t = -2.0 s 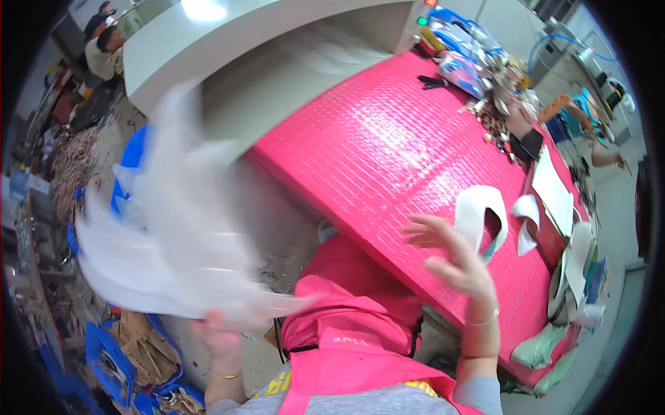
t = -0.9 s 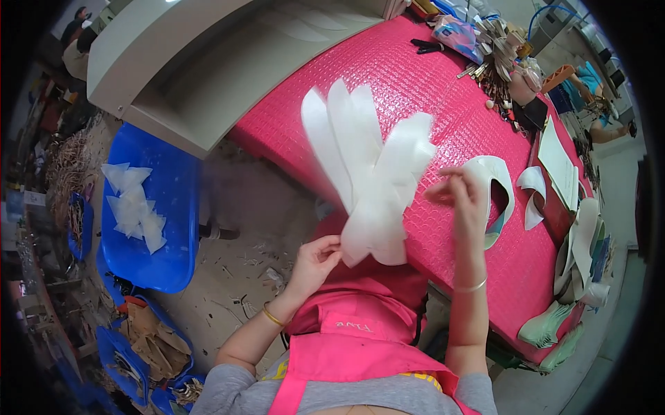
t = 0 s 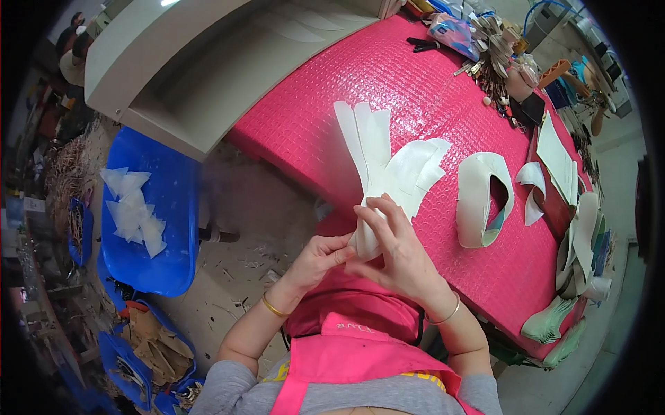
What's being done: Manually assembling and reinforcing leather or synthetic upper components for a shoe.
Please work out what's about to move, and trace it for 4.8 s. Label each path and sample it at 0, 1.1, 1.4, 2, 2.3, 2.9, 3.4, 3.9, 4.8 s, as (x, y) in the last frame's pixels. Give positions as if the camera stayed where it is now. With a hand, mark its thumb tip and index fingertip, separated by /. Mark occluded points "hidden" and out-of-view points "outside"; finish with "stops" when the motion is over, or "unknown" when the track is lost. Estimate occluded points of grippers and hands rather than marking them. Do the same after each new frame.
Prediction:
stack of white reinforcement pieces: (382, 182) (388, 169) (402, 179) (400, 176) (400, 176) (400, 176) (407, 180) (408, 191) (406, 190)
white notched reinforcement piece: hidden (409, 194) (446, 166) (357, 114) (227, 90) (190, 112) stops
white notched reinforcement piece: hidden hidden hidden hidden hidden hidden (426, 178) (434, 176) (441, 164)
left hand: (353, 250)/(369, 234) (385, 238)/(398, 213) (399, 230)/(408, 206) (361, 131)/(372, 127) (231, 102)/(237, 94) (281, 207)/(291, 198) (394, 188)/(402, 168) (400, 190)/(407, 165) (402, 189)/(410, 163)
right hand: (357, 259)/(363, 213) (424, 191)/(419, 183) (479, 145)/(473, 140) (409, 193)/(415, 151) (280, 131)/(291, 139) (225, 133)/(229, 116) (441, 165)/(425, 135) (438, 181)/(423, 166) (430, 186)/(425, 180)

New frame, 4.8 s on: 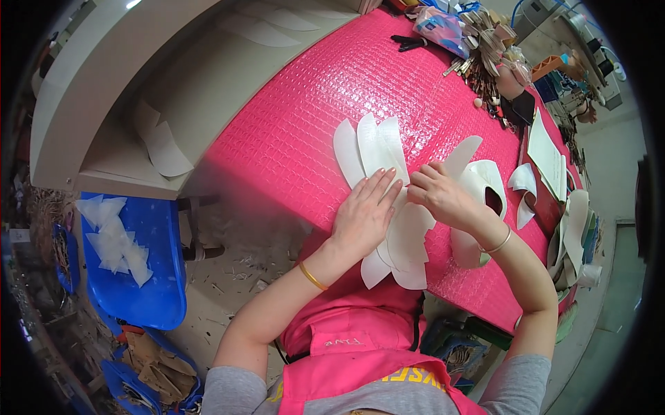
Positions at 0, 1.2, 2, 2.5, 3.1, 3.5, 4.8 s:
stack of white reinforcement pieces: (397, 207) (387, 196) (389, 187) (381, 160) (381, 160) (381, 160) (395, 222)
white notched reinforcement piece: (436, 187) (432, 203) (539, 124) (333, 158) (179, 109) stops
left hand: (393, 208)/(400, 181) (383, 231)/(386, 196) (407, 239)/(417, 217) (320, 134)/(332, 129) (201, 174)/(187, 144) (196, 171)/(197, 150) (343, 160)/(343, 143)
right hand: (422, 203)/(417, 197) (405, 234)/(408, 229) (573, 122)/(568, 112) (376, 165)/(373, 133) (204, 111)/(206, 109) (202, 112)/(202, 98) (354, 138)/(361, 125)

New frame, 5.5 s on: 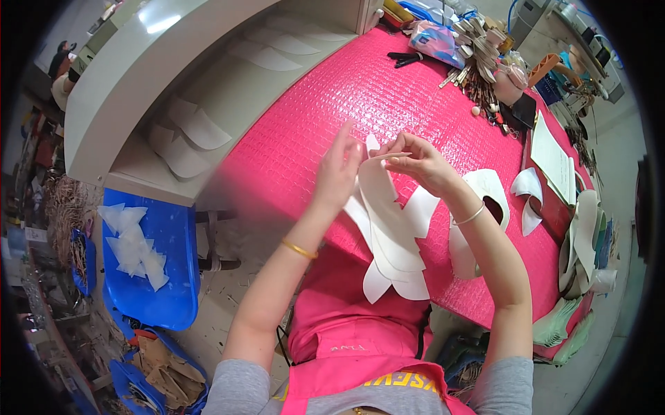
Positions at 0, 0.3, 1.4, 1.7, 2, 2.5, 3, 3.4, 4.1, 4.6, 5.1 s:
stack of white reinforcement pieces: (400, 249) (380, 235) (379, 225) (378, 221) (378, 221) (378, 221) (378, 221) (378, 221) (378, 221) (378, 221) (386, 232)
white notched reinforcement piece: (387, 213) (388, 224) (627, 253) (517, 270) (318, 203) (286, 175) (258, 132) (235, 122) (238, 109) (218, 100) (218, 100)
white notched reinforcement piece: hidden hidden hidden hidden hidden hidden hidden hidden hidden (371, 198) (378, 216)
left hand: (360, 150)/(358, 136) (364, 145)/(361, 151) (360, 229)/(369, 209) (394, 308)/(418, 334) (343, 198)/(351, 171) (294, 169)/(307, 162) (271, 140)/(277, 129) (270, 148)/(241, 125) (256, 133)/(253, 117) (335, 196)/(345, 177) (339, 211)/(339, 189)
right hand: (392, 160)/(393, 156) (390, 183)/(389, 177) unknown

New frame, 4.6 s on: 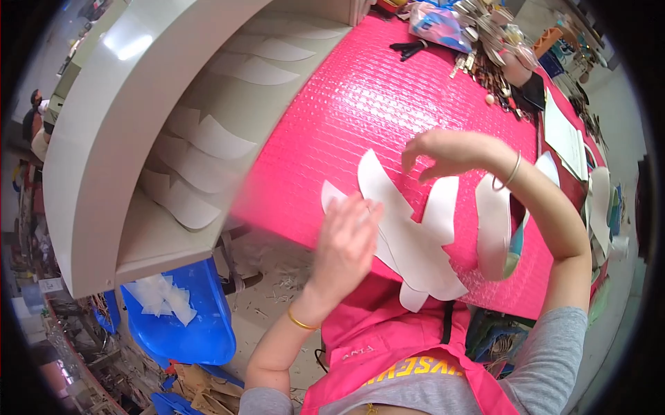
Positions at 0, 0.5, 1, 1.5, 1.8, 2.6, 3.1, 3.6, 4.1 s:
stack of white reinforcement pieces: (410, 239) (419, 247) (417, 252) (397, 237) (403, 228) (408, 247) stops
white notched reinforcement piece: (407, 226) (413, 238) (407, 246) (425, 268) (455, 282) (323, 187) (232, 103) (248, 95) (224, 100)
left hand: (369, 228)/(377, 207) (371, 235)/(369, 214) (379, 192)/(381, 190) (372, 220)/(370, 192) (395, 257)/(402, 235) (291, 149)/(300, 140) (210, 98)/(203, 90) (243, 109)/(238, 98) (234, 138)/(213, 124)
right hand: (422, 180)/(408, 169) (367, 183)/(370, 154) (413, 222)/(409, 224) (458, 277)/(460, 277) (512, 296)/(524, 280) (389, 213)/(376, 185) (241, 98)/(244, 98) (261, 108)/(263, 102) (386, 19)/(384, 4)

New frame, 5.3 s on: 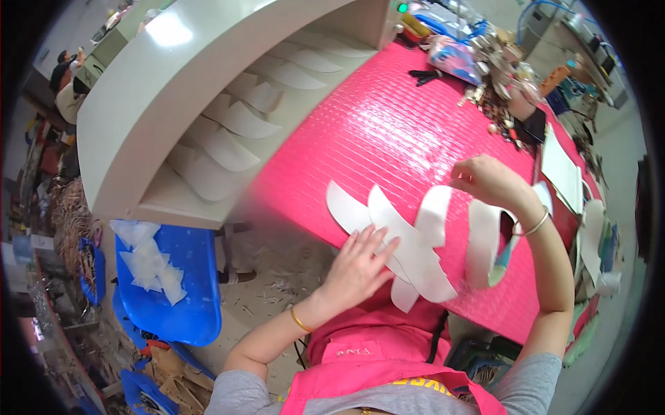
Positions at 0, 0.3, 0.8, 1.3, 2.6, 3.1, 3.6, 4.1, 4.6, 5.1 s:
stack of white reinforcement pieces: (405, 244) (403, 240) (219, 332) (205, 310) stops
white shoe upper: (490, 241) (490, 241) (490, 241) (497, 243) (451, 247) (446, 205) (446, 205) (446, 205) (446, 205) (450, 192)
white notched reinforcement piece: (338, 44) (338, 44) (338, 44) (338, 44) (338, 44) (338, 44) (340, 44) (377, 25) (553, 124) (557, 328)
left hand: (389, 269)/(394, 240) (396, 286)/(393, 293) (222, 361)/(220, 343) (180, 322)/(169, 319) (446, 221)/(440, 203) (393, 121)/(394, 112) (353, 61)/(350, 61) (370, 13)/(363, 14) (574, 48)/(559, 45) (482, 249)/(463, 224)
right hand: (455, 185)/(457, 180) (430, 269)/(441, 257) (433, 329)/(429, 312) (479, 280)/(493, 266) (488, 232)/(476, 213) (490, 189)/(496, 174) (489, 225)/(491, 214) (488, 220)/(490, 209) (520, 190)/(534, 131) (532, 293)/(537, 268)

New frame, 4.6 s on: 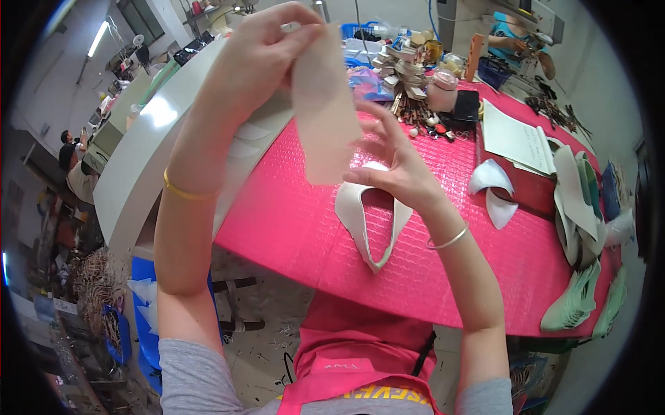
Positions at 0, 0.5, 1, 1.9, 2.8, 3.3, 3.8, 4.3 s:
white shoe upper: (372, 216) (372, 202) (409, 187) (390, 178) (423, 139) (411, 181) (413, 202) (406, 208)
white notched reinforcement piece: (325, 104) (468, 293) (460, 221) (416, 208) (436, 166) (451, 230) (427, 221) (400, 238)
left hand: (311, 28)/(314, 34) (395, 241)/(376, 225) (411, 206)/(422, 213) (396, 190)/(422, 202) (434, 104)/(444, 122) (409, 238)/(419, 228) (404, 260)/(408, 250) (407, 242)/(408, 206)
right hand: (354, 172)/(356, 116) (469, 269)/(472, 241) (455, 225)/(470, 195) (421, 203)/(443, 161) (413, 201)/(429, 188) (445, 233)/(460, 215) (427, 196)/(430, 193) (413, 195)/(435, 182)

